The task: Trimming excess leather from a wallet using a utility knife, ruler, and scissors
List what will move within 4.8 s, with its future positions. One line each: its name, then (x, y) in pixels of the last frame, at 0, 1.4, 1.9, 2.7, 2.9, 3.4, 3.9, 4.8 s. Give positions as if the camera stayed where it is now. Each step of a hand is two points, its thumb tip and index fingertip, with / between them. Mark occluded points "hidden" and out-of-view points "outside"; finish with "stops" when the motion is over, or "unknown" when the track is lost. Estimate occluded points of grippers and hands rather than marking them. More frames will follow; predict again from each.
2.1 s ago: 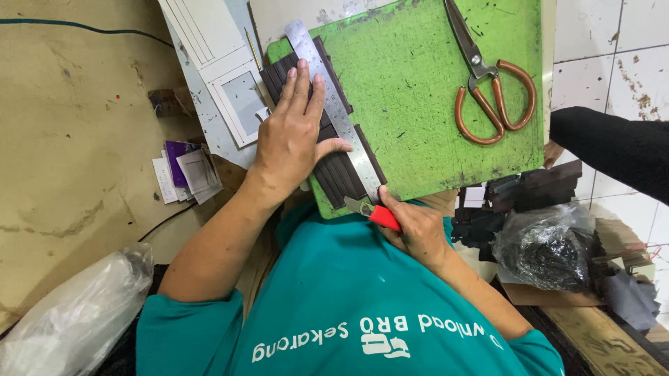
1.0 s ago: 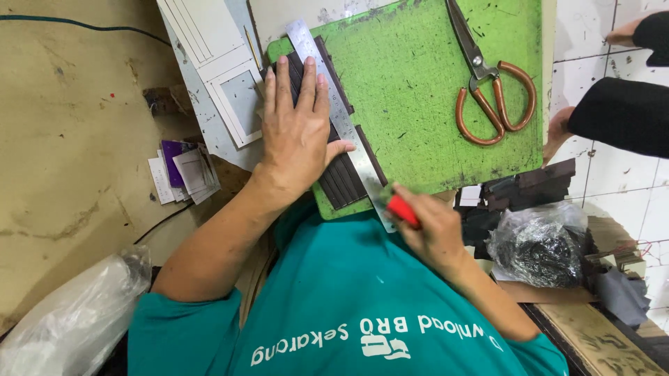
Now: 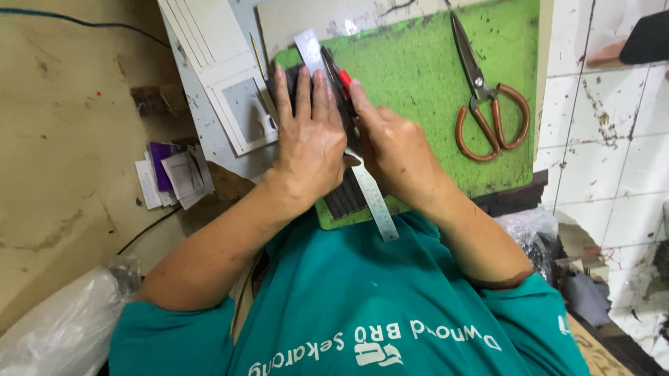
dark leather wallet: (341, 186) (343, 189) (344, 188) (342, 191) (342, 191) (344, 191) (304, 110) (302, 111)
red utility knife: (345, 81) (346, 82) (377, 152) (344, 79) (366, 140) (437, 128) (385, 175) (379, 173)
left hand: (341, 152)/(332, 81) (342, 152)/(333, 82) (362, 162)/(332, 85) (340, 152)/(332, 80) (360, 161)/(332, 87) (367, 165)/(333, 94) (370, 190)/(345, 126) (373, 189)/(346, 121)
right hand: (363, 131)/(355, 81) (361, 133)/(356, 86) (412, 201)/(390, 156) (362, 133)/(354, 81) (399, 195)/(376, 146) (437, 170)/(453, 138) (395, 216)/(391, 179) (396, 216)/(387, 176)

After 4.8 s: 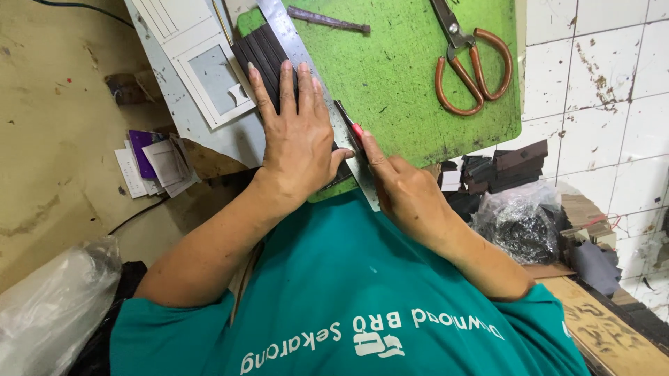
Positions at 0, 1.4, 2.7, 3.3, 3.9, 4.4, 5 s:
dark leather wallet: (272, 73) (273, 71) (272, 71) (271, 70) (274, 72) (299, 114) (283, 106)
steel ruler: (327, 107) (327, 102) (328, 101) (328, 101) (331, 108) (322, 105) (371, 46)
red utility knife: (356, 132) (361, 132) (372, 137) (363, 131) (388, 185) (386, 187) (403, 133)
left hand: (354, 152)/(319, 80) (355, 152)/(319, 77) (356, 152)/(318, 77) (354, 152)/(319, 78) (358, 153)/(318, 78) (309, 125)/(259, 105) (286, 119)/(273, 109)
right hand: (378, 176)/(364, 133) (384, 176)/(371, 135) (383, 179)/(385, 141) (383, 175)/(372, 134) (406, 228)/(396, 190) (368, 191)/(383, 159) (403, 152)/(413, 121)

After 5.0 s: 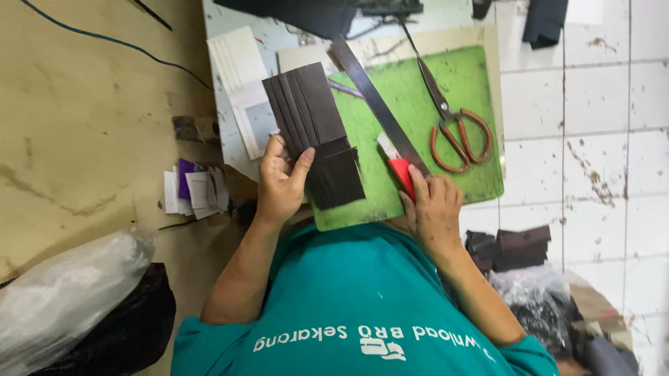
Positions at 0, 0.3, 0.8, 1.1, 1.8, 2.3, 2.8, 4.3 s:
dark leather wallet: (314, 136) (307, 131) (303, 118) (308, 119) (309, 123) (307, 125) (306, 127) (313, 130)
copper-handled scissors: (448, 118) (450, 119) (433, 166) (389, 216) (387, 212) stops
left hand: (314, 145)/(306, 137) (296, 134)/(289, 124) (288, 130)/(281, 121) (289, 129)/(281, 118) (294, 142)/(285, 133) (297, 144)/(288, 135) (297, 144)/(288, 135) (306, 145)/(298, 131)
right hand: (401, 194)/(411, 168) (449, 148)/(467, 118) (406, 193)/(416, 177) (388, 236)/(373, 221) (383, 226)/(370, 212) (379, 228)/(368, 204) (369, 227)/(365, 211) (371, 220)/(366, 208)

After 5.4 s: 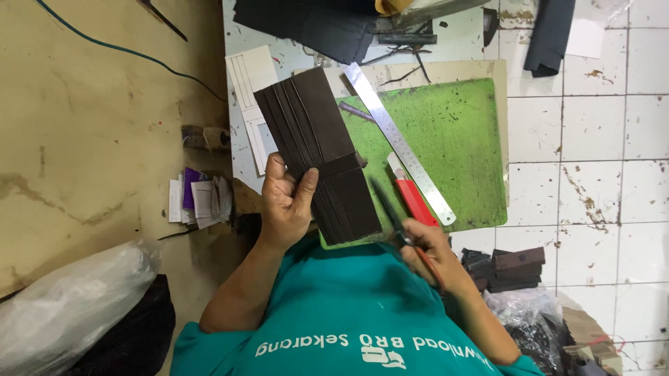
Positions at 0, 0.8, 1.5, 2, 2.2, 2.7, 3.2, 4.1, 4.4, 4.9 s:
dark leather wallet: (320, 159) (310, 162) (280, 161) (292, 171) (299, 175) (307, 179) (321, 183) (319, 170) (300, 171) (298, 172)
steel ruler: (400, 143) (400, 143) (400, 143) (390, 138) (394, 133) (397, 139) (392, 171) (381, 147) (360, 150) (363, 149)
red utility knife: (412, 194) (412, 194) (412, 194) (408, 190) (407, 191) (436, 194) (438, 243) (402, 240) (378, 243) (379, 240)
copper-handled scissors: (403, 234) (394, 169) (430, 115) (432, 128) stops
thin leather offcut strip: hidden (362, 194) (381, 76) stops
left hand: (308, 173)/(301, 162) (301, 165)/(294, 151) (267, 169)/(253, 152) (289, 187)/(276, 177) (299, 194)/(288, 183) (338, 188)/(334, 152) (324, 164)/(321, 162) (333, 151)/(329, 145) (356, 175)/(351, 149) (357, 179)/(354, 149)
right hand: (396, 247)/(399, 250) (366, 183)/(371, 174) (422, 136)/(426, 109) (396, 195)/(414, 175) (397, 203)/(418, 187) (423, 212)/(442, 206) (436, 254)/(440, 241) (393, 247)/(402, 213) (376, 251)/(379, 221) (377, 249)/(380, 218)

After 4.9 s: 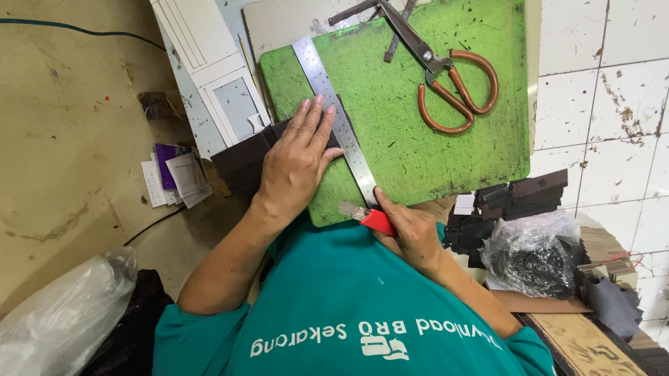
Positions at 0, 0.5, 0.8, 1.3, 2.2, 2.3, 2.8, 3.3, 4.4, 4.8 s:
steel ruler: (339, 125) (339, 122) (340, 121) (342, 117) (345, 127) (347, 136) (340, 140) (335, 137) (331, 137) (335, 146)
red utility knife: (375, 219) (372, 220) (372, 220) (369, 221) (389, 214) (406, 196) (365, 128) (353, 125) (360, 141) (388, 163)
left hand: (343, 150)/(335, 112) (344, 149)/(335, 113) (356, 155)/(336, 112) (356, 155)/(335, 111) (356, 155)/(335, 113) (356, 155)/(334, 112) (358, 158)/(334, 113) stops
right hand: (376, 224)/(376, 192) (373, 224)/(372, 192) (372, 225)/(374, 193) (372, 227)/(372, 192) (388, 224)/(386, 186) (404, 212)/(407, 173) (377, 166)/(372, 124) (373, 170)/(359, 128) (389, 198)/(369, 144) (407, 211)/(393, 166)

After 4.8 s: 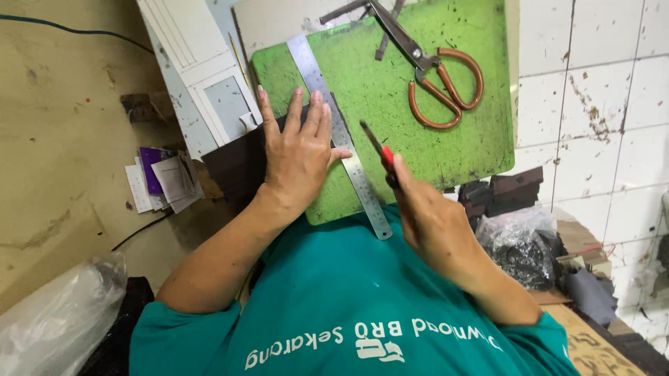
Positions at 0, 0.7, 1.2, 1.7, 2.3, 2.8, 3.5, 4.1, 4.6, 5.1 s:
dark leather wallet: (261, 154) (259, 150) (260, 158) (259, 154) (302, 145) (322, 176) (314, 129) (297, 109) (304, 105) (325, 130)
steel ruler: (339, 136) (326, 124) (340, 162) (331, 152) (387, 113) (434, 187) stops
red utility knife: (387, 156) (366, 168) (352, 131) (370, 181) (417, 193) (480, 292) stops
copper-handled scissors: (425, 65) (425, 65) (425, 65) (425, 65) (425, 65) (425, 65) (425, 65) (428, 74) (390, 204) (392, 169)
left hand: (354, 155)/(328, 109) (352, 154)/(328, 108) (351, 158)/(329, 112) (351, 156)/(326, 109) (305, 144)/(287, 123) (319, 160)/(324, 153) (309, 156)/(304, 138) (285, 151)/(277, 138) (295, 153)/(284, 137) (321, 168)/(305, 143)
right hand: (405, 203)/(392, 158) (388, 217)/(377, 178) (376, 165)/(363, 112) (392, 219)/(381, 179) (409, 188)/(419, 153) (357, 166)/(355, 148) (384, 108)/(388, 120) (431, 112)/(442, 67) (398, 237)/(361, 202) (387, 199)/(370, 176)

